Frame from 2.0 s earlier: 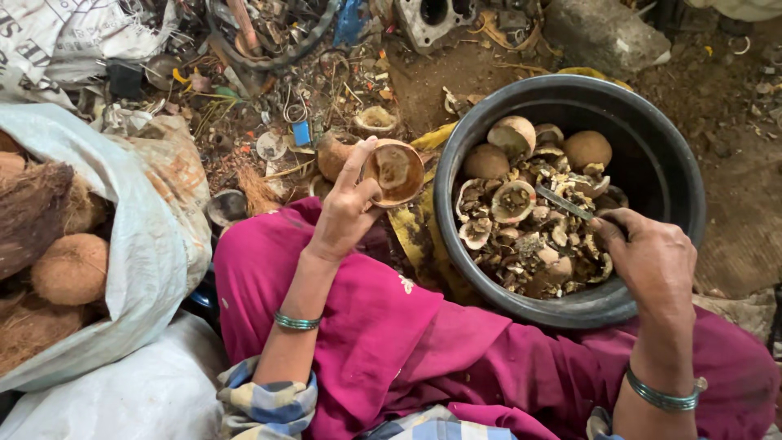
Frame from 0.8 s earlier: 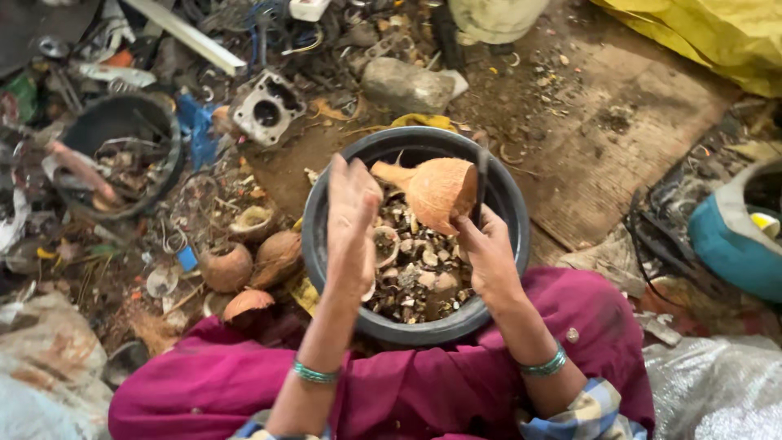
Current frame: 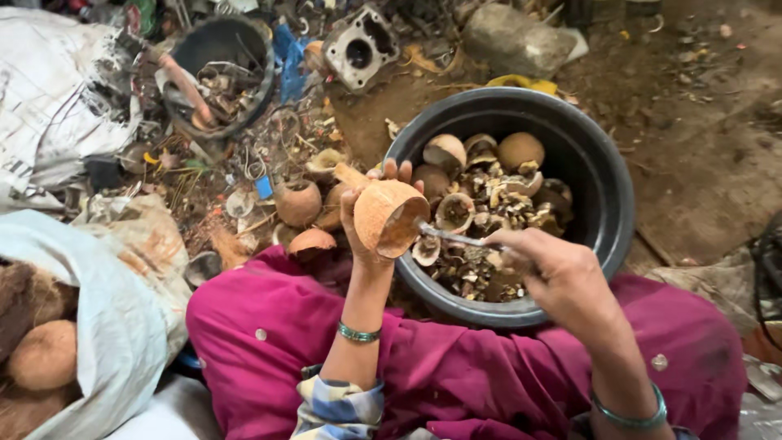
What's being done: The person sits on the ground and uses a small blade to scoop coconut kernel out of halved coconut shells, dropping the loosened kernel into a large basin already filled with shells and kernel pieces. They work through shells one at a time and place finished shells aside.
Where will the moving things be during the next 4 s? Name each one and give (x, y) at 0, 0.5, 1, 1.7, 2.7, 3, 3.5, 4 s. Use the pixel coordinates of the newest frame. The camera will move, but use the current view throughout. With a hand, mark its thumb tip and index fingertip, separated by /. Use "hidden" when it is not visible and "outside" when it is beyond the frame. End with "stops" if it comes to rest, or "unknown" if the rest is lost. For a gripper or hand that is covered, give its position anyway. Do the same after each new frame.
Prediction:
halved coconut shell with husk tuft: (390, 218) (415, 232) (418, 219) (404, 212) (413, 234) (411, 224) (407, 215) (402, 215)
small metal knife: (462, 240) (448, 270) hidden hidden (436, 276) (428, 266) (435, 257) (451, 245)
left hand: (351, 191)/(372, 180) (393, 185)/(414, 198) (388, 182)/(411, 187) (364, 181)/(402, 175) (381, 187)/(407, 199) (382, 189)/(398, 191) (368, 187)/(391, 185) (370, 181)/(388, 183)
right hand: (515, 262)/(492, 237) (471, 290)/(468, 284) (468, 285)/(465, 285) (471, 280)/(467, 276) (458, 291)/(457, 285) (455, 285)/(454, 283) (461, 272)/(459, 273) (478, 266)/(482, 271)

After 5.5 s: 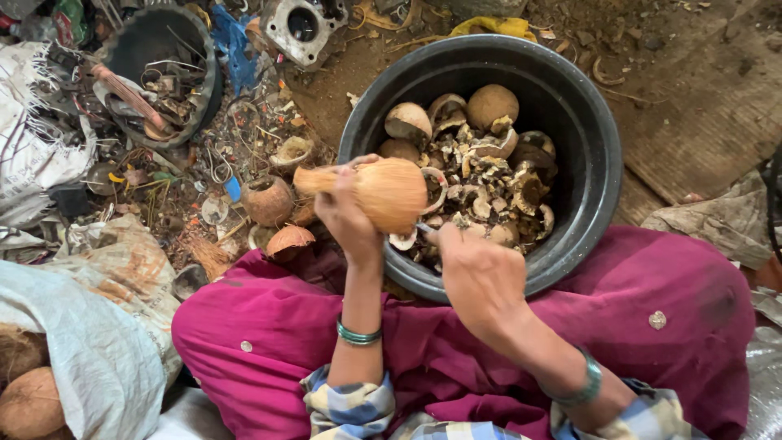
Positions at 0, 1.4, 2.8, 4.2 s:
halved coconut shell with husk tuft: (385, 194) (370, 201) (402, 183) (393, 189)
small metal knife: (426, 229) (415, 246) (426, 226) (410, 231)
left hand: (345, 171)/(354, 171) (333, 176)/(363, 166) (368, 163)/(397, 149) (353, 163)/(371, 153)
right hand: (447, 241)/(449, 245) (460, 258)/(453, 257) (462, 241)/(454, 241) (444, 248)/(439, 250)

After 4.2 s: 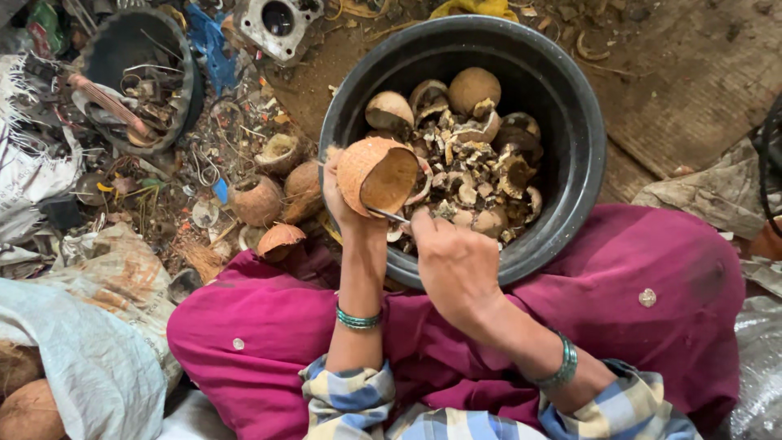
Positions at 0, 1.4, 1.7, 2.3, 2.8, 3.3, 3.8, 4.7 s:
halved coconut shell with husk tuft: (378, 177) (370, 190) (381, 198) (381, 195) (370, 178) (374, 179) (355, 190) (381, 188)
small metal knife: (393, 218) (414, 232) (412, 241) hidden hidden (413, 210) (414, 192) (434, 190)
left hand: (336, 154)/(353, 142) (339, 156)/(362, 148) (353, 152)/(379, 161) (349, 157)/(365, 158) (323, 159)/(349, 143) (326, 159)/(346, 155) (324, 167)/(353, 146) (327, 160)/(367, 150)
right hand: (428, 233)/(424, 235) (458, 249)/(443, 231) (448, 259)/(436, 239) (422, 252)/(419, 235) (434, 235)/(428, 230) (444, 222)/(438, 218) (446, 216)/(440, 187) (469, 215)/(454, 194)

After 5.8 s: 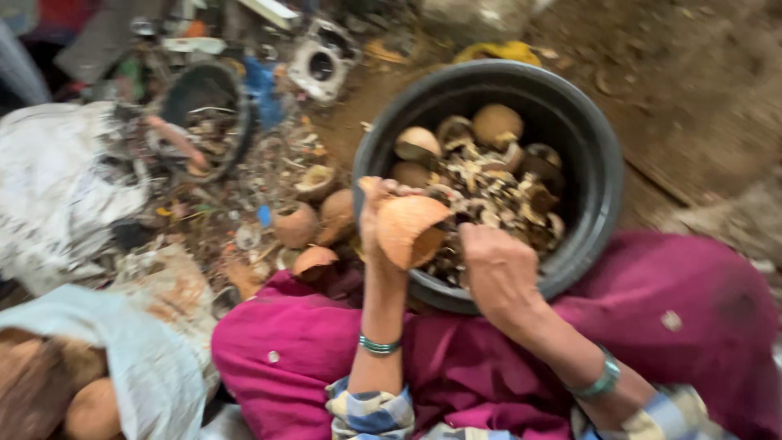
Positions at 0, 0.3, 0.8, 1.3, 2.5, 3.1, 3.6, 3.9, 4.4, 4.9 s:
small metal knife: (450, 225) (444, 233) (453, 238) (430, 235) (423, 257) (416, 267) (411, 258) (420, 254) (430, 256) (432, 256)
left hand: (378, 180)/(392, 189) (368, 185)/(383, 203) (377, 185)/(392, 203) (362, 183)/(381, 201) (360, 190)/(378, 212) (364, 189)/(380, 208) (370, 185)/(392, 200) (363, 184)/(394, 189) (368, 185)/(391, 199) (369, 185)/(390, 201)
right hand: (473, 244)/(472, 242) (448, 240)/(466, 248) (455, 241)/(464, 243) (459, 257)/(458, 244) (460, 277)/(462, 275) (455, 286)/(456, 270) (446, 283)/(449, 258) (456, 274)/(455, 266) (462, 272)/(463, 255) (464, 277)/(463, 264)

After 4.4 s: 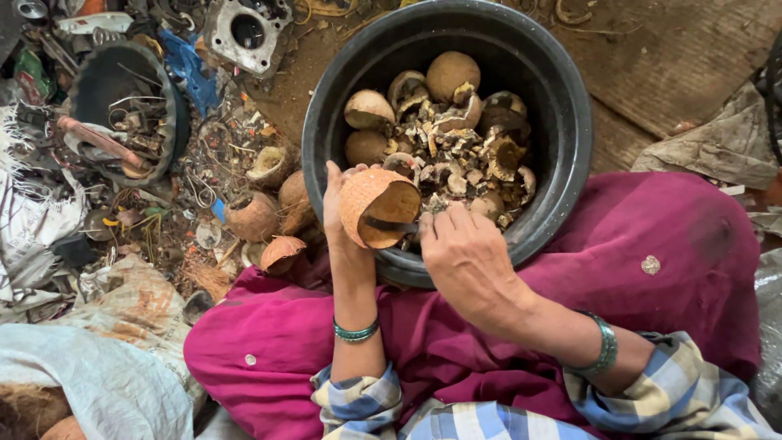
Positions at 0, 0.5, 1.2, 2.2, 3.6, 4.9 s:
halved coconut shell with husk tuft: (379, 208) (379, 207) (376, 209) (374, 179) (381, 190) (360, 214)
small metal knife: (398, 227) (400, 227) (395, 223) (400, 201) (421, 197) (407, 210)
left hand: (324, 159)/(351, 171) (326, 158)/(351, 173) (323, 155)/(346, 175) (291, 162)/(327, 172) (337, 166)/(371, 146) (333, 154)/(349, 168)
right hand: (434, 239)/(433, 222) (436, 245)/(434, 231) (441, 234)/(440, 227) (416, 205)/(425, 231) (452, 224)/(447, 203) (441, 225)/(429, 203)

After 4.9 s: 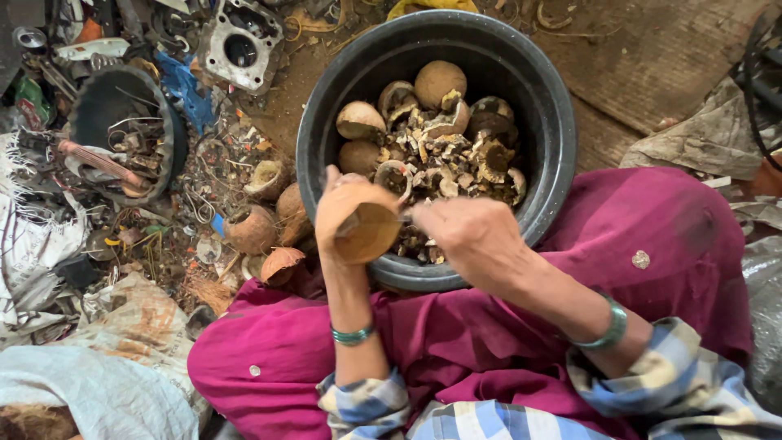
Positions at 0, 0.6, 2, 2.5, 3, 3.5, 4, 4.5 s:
halved coconut shell with husk tuft: (358, 222) (360, 207) (372, 226) (349, 201) (350, 219) (368, 225) (353, 203) (344, 209)
small metal knife: (403, 216) (398, 193) hidden (380, 241) (388, 251) (383, 245) (379, 239) (393, 219)
left hand: (329, 165)/(346, 178) (322, 170)/(350, 161) (346, 185)/(362, 187) (312, 181)/(336, 167) (310, 179)/(336, 183) (334, 184)/(353, 186) (307, 181)/(341, 167) (295, 183)/(326, 170)
right hand: (437, 229)/(424, 208) (440, 217)/(421, 180) (425, 266)/(421, 246) (411, 252)/(406, 242) (425, 258)/(419, 249) (419, 266)/(411, 244) (411, 252)/(403, 240) (438, 234)/(428, 228)

